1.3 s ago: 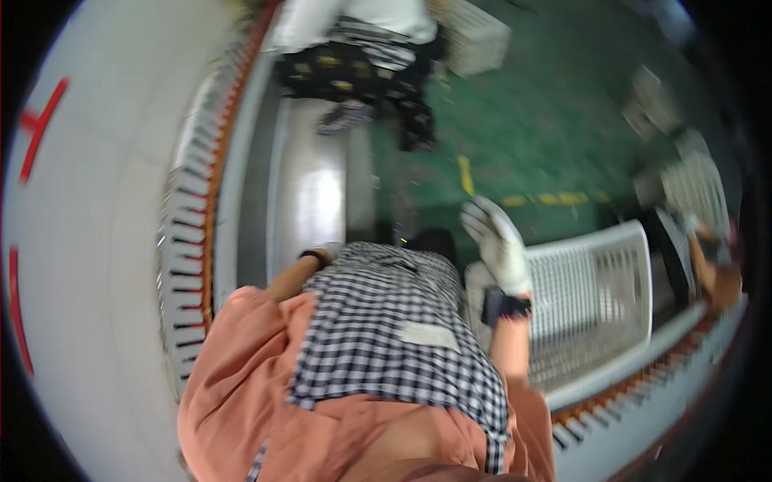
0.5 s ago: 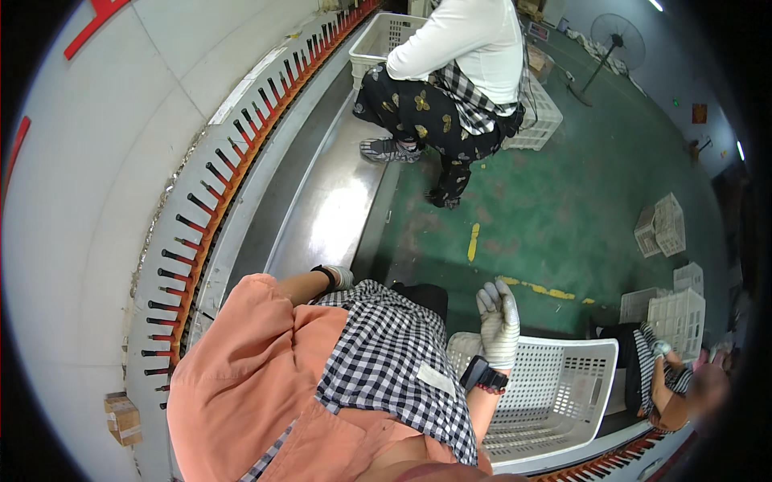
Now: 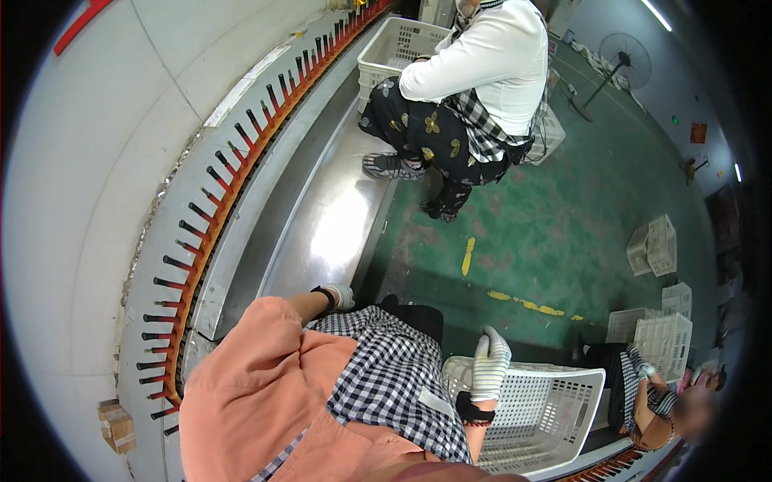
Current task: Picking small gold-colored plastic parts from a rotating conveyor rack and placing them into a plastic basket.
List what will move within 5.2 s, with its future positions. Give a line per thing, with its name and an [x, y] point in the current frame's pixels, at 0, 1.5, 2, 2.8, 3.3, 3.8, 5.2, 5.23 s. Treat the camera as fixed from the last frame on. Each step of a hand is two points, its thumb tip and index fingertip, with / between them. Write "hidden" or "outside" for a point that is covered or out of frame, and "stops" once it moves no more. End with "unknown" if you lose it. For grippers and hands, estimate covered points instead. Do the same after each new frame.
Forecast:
large bunch of gold plastic parts: hidden hidden hidden hidden [409, 102] [375, 124] [397, 118] [392, 119]
left hand: [354, 304]/[348, 301] [317, 357]/[314, 355] [262, 311]/[262, 307] [291, 313]/[295, 294] [283, 322]/[286, 309] [273, 330]/[275, 322] [284, 348]/[283, 337] [284, 348]/[283, 337]
right hand: [486, 337]/[488, 328] [451, 354]/[455, 356] [378, 243]/[378, 243] [380, 267]/[375, 262] [405, 137]/[418, 119] [372, 127]/[376, 125] [408, 116]/[408, 101] [403, 118]/[401, 103]

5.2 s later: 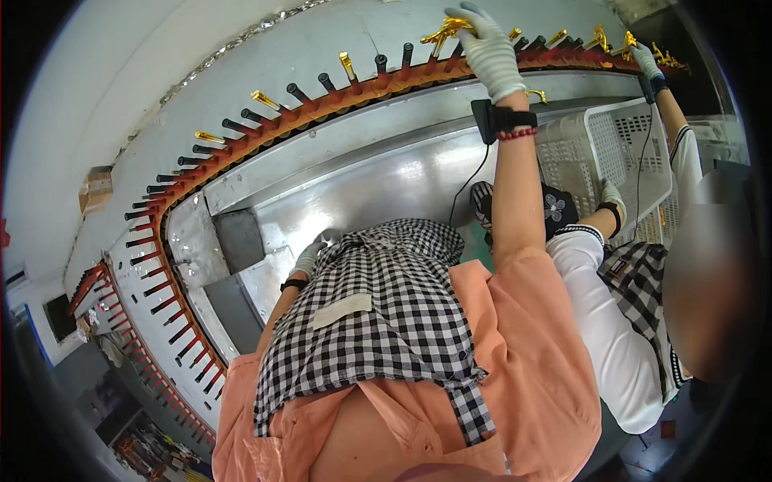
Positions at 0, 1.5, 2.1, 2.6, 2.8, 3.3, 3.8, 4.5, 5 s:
large bunch of gold plastic parts: [448, 29] [351, 146] [368, 148] [385, 154] [384, 161] [375, 151] [368, 151] [356, 167] [344, 164]
curved gold plastic part: hidden hidden [299, 49] [231, 101] [214, 116] [256, 133] [309, 152] hidden hidden
short gold peg sleeve: hidden hidden [306, 73] [244, 116] [224, 133] [267, 143] [298, 149] [330, 155] [271, 210]
left hand: [330, 254]/[327, 241] [311, 172]/[322, 175] [308, 156]/[300, 144] [238, 109]/[220, 95] [217, 130]/[204, 117] [263, 147]/[268, 139] [309, 164]/[314, 156] [332, 160]/[326, 156] [277, 219]/[274, 214]
right hand: [462, 28]/[459, 10] [346, 138]/[337, 150] [355, 140]/[355, 149] [376, 143]/[372, 145] [374, 148]/[369, 151] [364, 148]/[357, 145] [353, 160]/[349, 152] [359, 170]/[342, 164] [354, 169]/[323, 160]

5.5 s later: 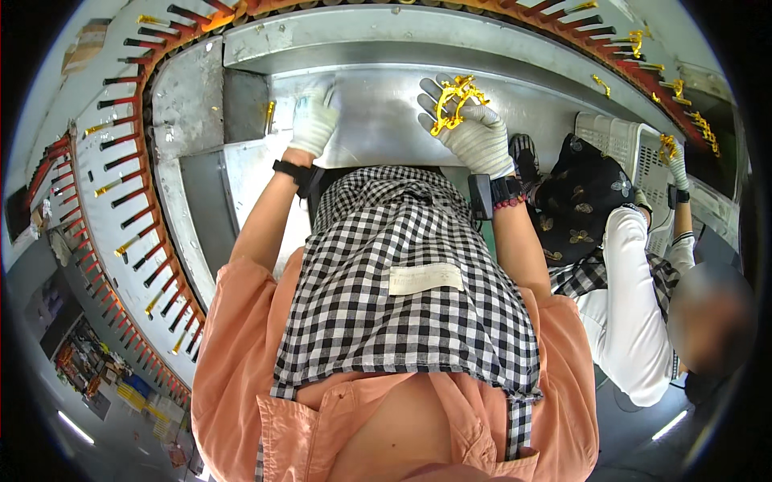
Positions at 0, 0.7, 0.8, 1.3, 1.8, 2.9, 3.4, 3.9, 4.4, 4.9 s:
large bunch of gold plastic parts: [456, 102] [481, 99] [489, 99] [499, 100] [484, 104] [484, 104] [475, 103] [520, 71] outside [667, 103]
curved gold plastic part: hidden [285, 17] [260, 24] [374, 37] [475, 87] hidden hidden hidden hidden hidden
small bunch of gold plastic parts: hidden hidden hidden hidden outside [254, 41] outside [330, 28] [353, 118] [253, 122]
left hand: [333, 93]/[333, 82] [265, 27]/[269, 15] [245, 39]/[248, 27] [379, 66]/[372, 54] [456, 111]/[459, 80] [258, 47]/[251, 36] outside [321, 35]/[326, 13] [359, 119]/[364, 113] [263, 122]/[263, 125]
right hand: [470, 109]/[439, 79] [463, 113]/[461, 79] [469, 114]/[470, 78] [494, 107]/[480, 71] [471, 100]/[465, 80] [481, 118]/[468, 81] [458, 123]/[452, 102] [491, 75]/[497, 74] [537, 7]/[548, 10] [655, 74]/[655, 77]

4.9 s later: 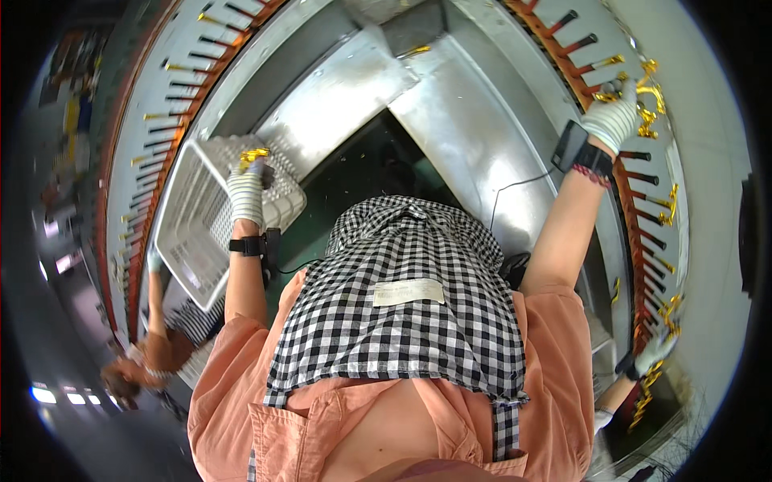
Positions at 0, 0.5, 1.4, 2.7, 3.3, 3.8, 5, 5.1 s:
white perforated plastic basket: [223, 217] [220, 210] [329, 155] [328, 184] [330, 166] [336, 161] [338, 153] [338, 152]
large bunch of gold plastic parts: [639, 102] [555, 85] [526, 64] [414, 185] [445, 153] [426, 159] [472, 145] [472, 145]
small bunch of gold plastic parts: [253, 157] [204, 155] [400, 88] hidden hidden hidden hidden hidden
left hand: [262, 157]/[262, 159] [215, 148]/[218, 144] [408, 93]/[412, 86] [184, 21]/outside [125, 53]/[129, 31] outside outside outside
right hand: [624, 76]/[625, 79] [537, 81]/[539, 76] [500, 59]/[511, 48] [411, 187]/[396, 166] [431, 163]/[428, 150] [424, 173]/[430, 173] [460, 146]/[461, 123] [461, 148]/[462, 125]

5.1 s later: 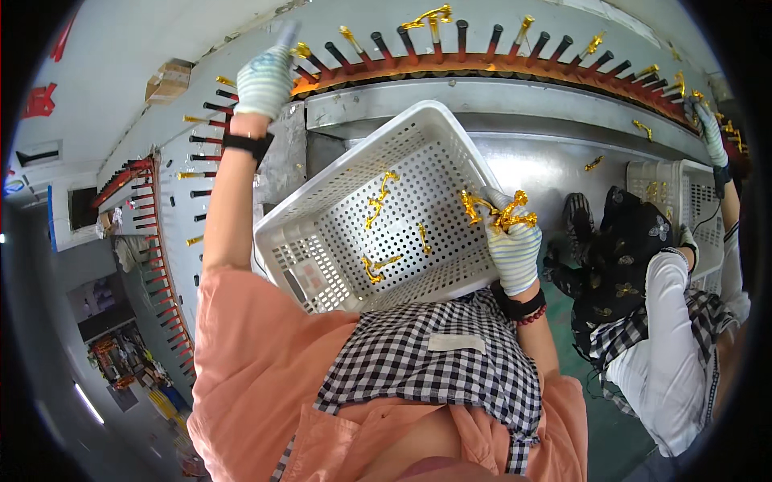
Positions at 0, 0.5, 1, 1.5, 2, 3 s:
large bunch of gold plastic parts: [499, 210] [504, 206] [508, 198] [508, 191] [468, 194] hidden
curved gold plastic part: [427, 17] [367, 28] [362, 165] [442, 156] [435, 145] hidden
curved gold plastic part: hidden hidden hidden hidden [326, 33] [227, 68]
left hand: [286, 60]/[284, 30] [359, 36]/[350, 23] [335, 169]/[346, 142] [432, 170]/[430, 151] [429, 157]/[429, 135] [222, 82]/[218, 68]
right hand: [490, 213]/[490, 192] [492, 205]/[494, 192] [506, 190]/[510, 164] [487, 190]/[490, 169] [459, 215]/[470, 200] [542, 141]/[534, 134]

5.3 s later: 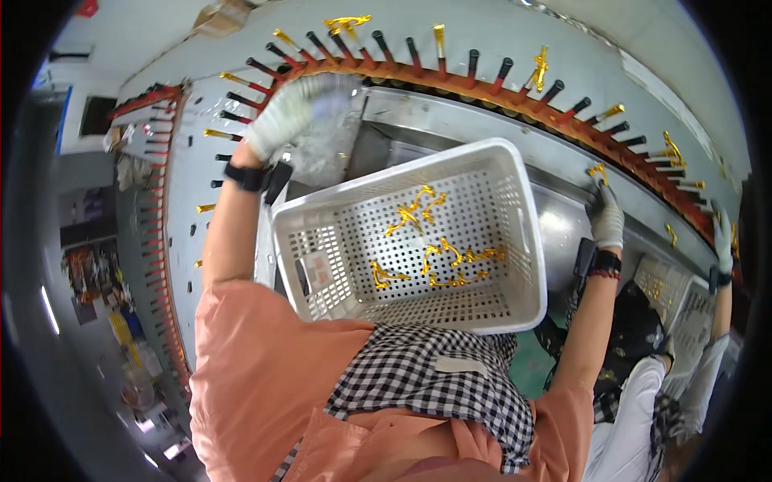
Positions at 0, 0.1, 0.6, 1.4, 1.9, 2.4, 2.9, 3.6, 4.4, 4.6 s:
curved gold plastic part: [597, 172] [592, 169] [584, 160] stops
curved gold plastic part: [347, 22] [347, 22] [301, 32] hidden hidden hidden hidden hidden hidden hidden
curved gold plastic part: [540, 67] [540, 67] [540, 67] [321, 36] [403, 141] [394, 164] [386, 169] [413, 202] [408, 207] [408, 210]
curved gold plastic part: [671, 148] [671, 148] [671, 148] [671, 148] [419, 36] [397, 25] hidden hidden hidden hidden
curved gold plastic part: hidden hidden hidden [685, 163] [685, 163] [685, 163] [685, 163] [459, 34] hidden hidden
curved gold plastic part: hidden hidden hidden hidden [698, 190] [698, 190] [698, 190] [698, 190] [536, 60] [528, 54]
left hand: [338, 103]/[345, 87] [314, 44]/[314, 16] [278, 45]/[279, 36] [308, 47]/[299, 38] [385, 160]/[404, 166] [383, 182]/[401, 180] [398, 191]/[403, 178] [414, 219]/[424, 212] [409, 222]/[418, 215] [411, 224]/[420, 219]
right hand: [602, 182]/[598, 178] [599, 182]/[594, 178] [584, 173]/[579, 168] [582, 164]/[599, 148] [438, 45]/[448, 40] [417, 35]/[414, 40] [482, 167]/[483, 147] [480, 47]/[473, 46] [527, 66]/[531, 62] [518, 59]/[512, 56]

